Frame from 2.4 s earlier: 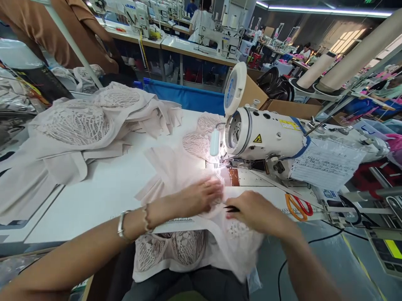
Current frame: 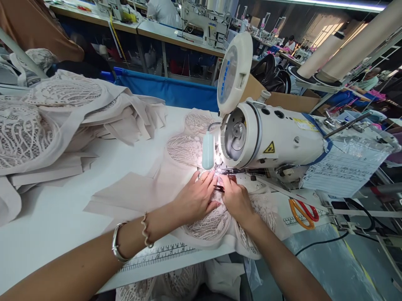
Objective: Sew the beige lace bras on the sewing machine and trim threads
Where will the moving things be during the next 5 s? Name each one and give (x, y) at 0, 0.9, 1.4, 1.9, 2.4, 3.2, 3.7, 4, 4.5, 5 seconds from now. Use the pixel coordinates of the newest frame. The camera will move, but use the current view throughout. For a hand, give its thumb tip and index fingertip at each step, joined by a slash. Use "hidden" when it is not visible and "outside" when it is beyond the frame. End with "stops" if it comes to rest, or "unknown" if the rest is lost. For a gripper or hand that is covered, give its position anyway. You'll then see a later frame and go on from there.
beige lace bra: (229, 217) (223, 209) (224, 217) (222, 207) (219, 203) (221, 198) (221, 196) (220, 193) (217, 185) (219, 183)
beige lace bra: (191, 139) (191, 139) (191, 139) (191, 139) (191, 139) (191, 139) (191, 139) (191, 139) (191, 139) (183, 135)
small black thread snips: (219, 189) (220, 185) (237, 216) (230, 196) (228, 193) (234, 190) (236, 201) (234, 194) (231, 187) (216, 223)
right hand: (226, 185)/(219, 178) (228, 183)/(217, 179) (230, 205)/(237, 215) (236, 195)/(220, 178) (234, 190)/(218, 177) (233, 188)/(227, 181) (243, 193)/(224, 188) (241, 190)/(221, 183) (233, 185)/(218, 177) (216, 216)/(206, 212)

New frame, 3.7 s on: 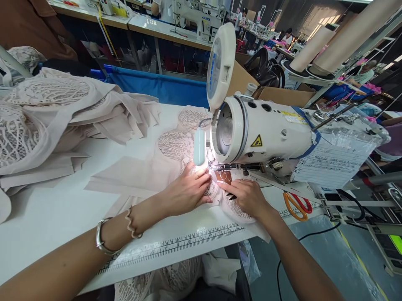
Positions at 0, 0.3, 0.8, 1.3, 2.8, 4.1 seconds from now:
beige lace bra: (215, 192) (215, 189) (212, 181) stops
beige lace bra: (182, 134) (182, 134) (182, 134) (174, 132) outside hidden
small black thread snips: (231, 196) (228, 190) (226, 183) (210, 219) (185, 245) (246, 267)
left hand: (214, 198)/(210, 185) (214, 198)/(212, 182) (209, 185)/(209, 179) (164, 106)/(167, 114) unknown
right hand: (238, 188)/(219, 184) (235, 185)/(216, 180) (228, 181)/(213, 174) (210, 211)/(200, 208) (162, 264)/(181, 258) (234, 286)/(242, 278)

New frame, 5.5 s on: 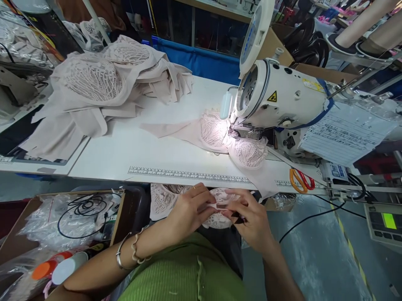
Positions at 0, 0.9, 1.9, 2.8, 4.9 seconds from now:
beige lace bra: (217, 209) (211, 203) (217, 212) (216, 210) (139, 216)
small black thread snips: (237, 217) (254, 204) (240, 213) (239, 205) hidden
left hand: (215, 203)/(216, 206) (192, 189)/(192, 190) (218, 208)/(210, 216) (227, 209)/(221, 207) (153, 233)/(155, 216)
right hand: (226, 209)/(223, 216) (241, 196)/(241, 197) (225, 213)/(228, 209) (224, 201)/(230, 201) unknown

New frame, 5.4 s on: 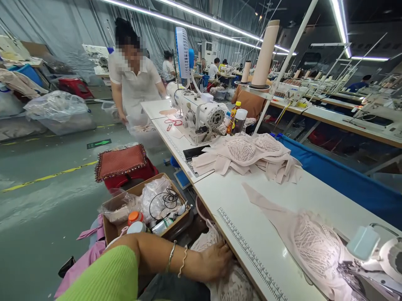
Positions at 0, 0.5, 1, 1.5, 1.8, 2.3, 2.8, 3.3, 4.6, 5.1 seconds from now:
beige lace bra: (330, 263) (341, 279) (334, 284) (334, 280) (331, 277) (327, 272) (327, 271) (330, 275) (325, 265) (326, 255)
beige lace bra: (223, 272) (240, 284) stops
left hand: (227, 272)/(228, 267) (327, 287)/(319, 285) (323, 276)/(319, 281) (317, 267)/(338, 277) (316, 257)/(331, 271) (321, 250)/(328, 265) (322, 279)/(334, 278) (320, 279)/(336, 278) (327, 280)/(320, 287) (331, 263)/(329, 274)

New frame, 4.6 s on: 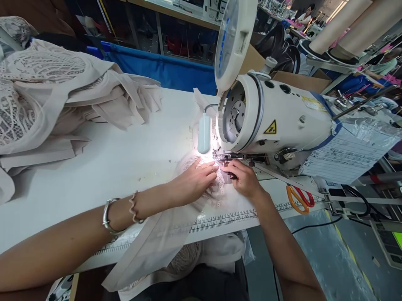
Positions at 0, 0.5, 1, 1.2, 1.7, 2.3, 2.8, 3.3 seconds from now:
beige lace bra: (206, 167) (203, 160) (200, 157) (198, 154) (196, 148) (193, 144) (191, 139) (188, 131)
left hand: (210, 178)/(210, 185) (207, 164)/(211, 169) (203, 167)/(210, 170) (205, 167)/(209, 167) (209, 172)/(209, 169) (206, 175)/(216, 174) (201, 164)/(212, 167) (201, 157)/(208, 160)
right hand: (235, 173)/(220, 170) (229, 170)/(213, 168) (229, 170)/(215, 172) (229, 169)/(214, 169) (230, 171)/(217, 175) (225, 172)/(221, 180) (232, 170)/(219, 172) (235, 172)/(221, 174)

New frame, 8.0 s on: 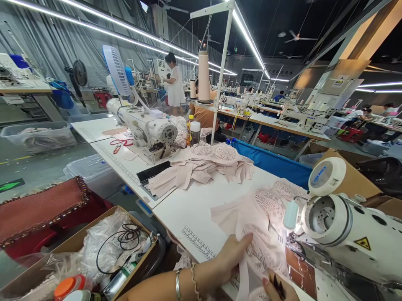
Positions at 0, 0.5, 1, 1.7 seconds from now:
beige lace bra: (258, 268) (250, 265) (258, 271) outside
small black thread snips: hidden (255, 276) outside (307, 273)

